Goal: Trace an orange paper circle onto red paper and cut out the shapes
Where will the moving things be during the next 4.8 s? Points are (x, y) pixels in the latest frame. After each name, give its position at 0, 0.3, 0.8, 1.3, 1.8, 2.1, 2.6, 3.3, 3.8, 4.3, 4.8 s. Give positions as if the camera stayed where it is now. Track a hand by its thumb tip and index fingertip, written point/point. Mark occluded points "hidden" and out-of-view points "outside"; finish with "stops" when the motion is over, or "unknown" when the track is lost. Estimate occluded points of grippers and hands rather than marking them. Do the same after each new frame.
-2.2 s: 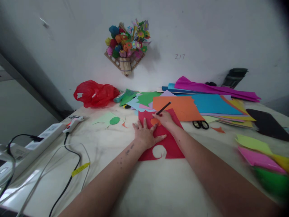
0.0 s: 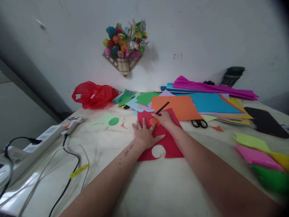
black pencil: (162, 108) (163, 108) (164, 108) (166, 108) (166, 108) (166, 108) (168, 108) (170, 109) (170, 108) (172, 108) (172, 111)
right hand: (152, 114)/(154, 116) (153, 114)/(154, 115) (155, 113)/(155, 115) (156, 113)/(156, 115) (156, 113)/(157, 115) (157, 113)/(158, 115) (158, 113)/(159, 115) (161, 114)/(160, 115) (162, 114)/(161, 115) (162, 112)/(162, 114) (161, 115)/(162, 116)

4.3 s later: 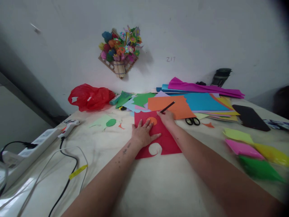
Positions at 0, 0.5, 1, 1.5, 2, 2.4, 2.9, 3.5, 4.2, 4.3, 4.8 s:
black pencil: (167, 108) (167, 111) (166, 110) (166, 110) (165, 110) (165, 110) (165, 110) (165, 110) (166, 109) (166, 109) (162, 112)
right hand: (158, 112)/(157, 114) (157, 114)/(158, 115) (156, 114)/(157, 116) (157, 115)/(158, 116) (157, 115)/(159, 117) (158, 116)/(159, 117) (158, 117)/(158, 117) (157, 117)/(156, 117) (157, 116)/(157, 117) (157, 116)/(157, 117) (154, 120)/(154, 121)

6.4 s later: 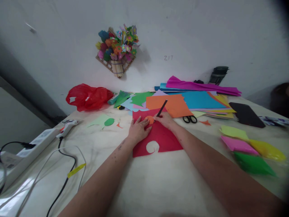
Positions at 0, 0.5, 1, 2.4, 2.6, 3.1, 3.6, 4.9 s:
black pencil: (161, 109) (158, 111) (157, 113) (155, 114) (156, 114) (156, 113) (157, 113) (176, 106)
left hand: (151, 128)/(150, 121) (151, 128)/(143, 113) (151, 129)/(143, 113) (151, 129)/(142, 113) (152, 129)/(142, 113) stops
right hand: (153, 117)/(154, 118) (150, 118)/(150, 119) (148, 120)/(148, 119) (147, 120)/(146, 119) (147, 120)/(146, 119) (148, 120)/(148, 119) (149, 120)/(149, 120) (164, 107)/(164, 108)

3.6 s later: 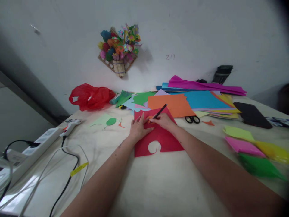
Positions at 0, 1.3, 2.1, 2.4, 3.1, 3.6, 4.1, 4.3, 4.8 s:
black pencil: (159, 113) (178, 106) (181, 106) (184, 106) (187, 105) (181, 104) (177, 105) stops
orange paper circle: (150, 119) (150, 119) (152, 119) (150, 107) (164, 117) stops
left hand: (153, 129)/(144, 113) (151, 125)/(145, 114) (150, 119)/(144, 120) (146, 104)/(145, 108) (160, 115)/(158, 117) (160, 117)/(157, 119) (161, 117)/(157, 117) (159, 113)/(155, 111) unknown
right hand: (150, 120)/(150, 120) (167, 106)/(166, 108) (170, 105)/(169, 107) (174, 104)/(172, 105) (177, 104)/(175, 105) (169, 105)/(169, 108) (165, 108)/(166, 112) stops

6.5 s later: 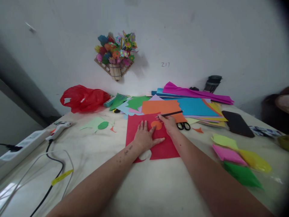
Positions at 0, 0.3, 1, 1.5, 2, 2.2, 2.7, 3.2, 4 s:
black pencil: (170, 114) (164, 114) (162, 114) (162, 114) (161, 114) (161, 114) (161, 114) (160, 113) (165, 112)
right hand: (159, 115)/(158, 116) (154, 118)/(154, 120) (153, 119)/(153, 121) (153, 119)/(153, 122) (152, 119)/(153, 122) (152, 119)/(153, 122) (152, 120)/(153, 123) (152, 120)/(153, 123) (154, 117)/(155, 120)

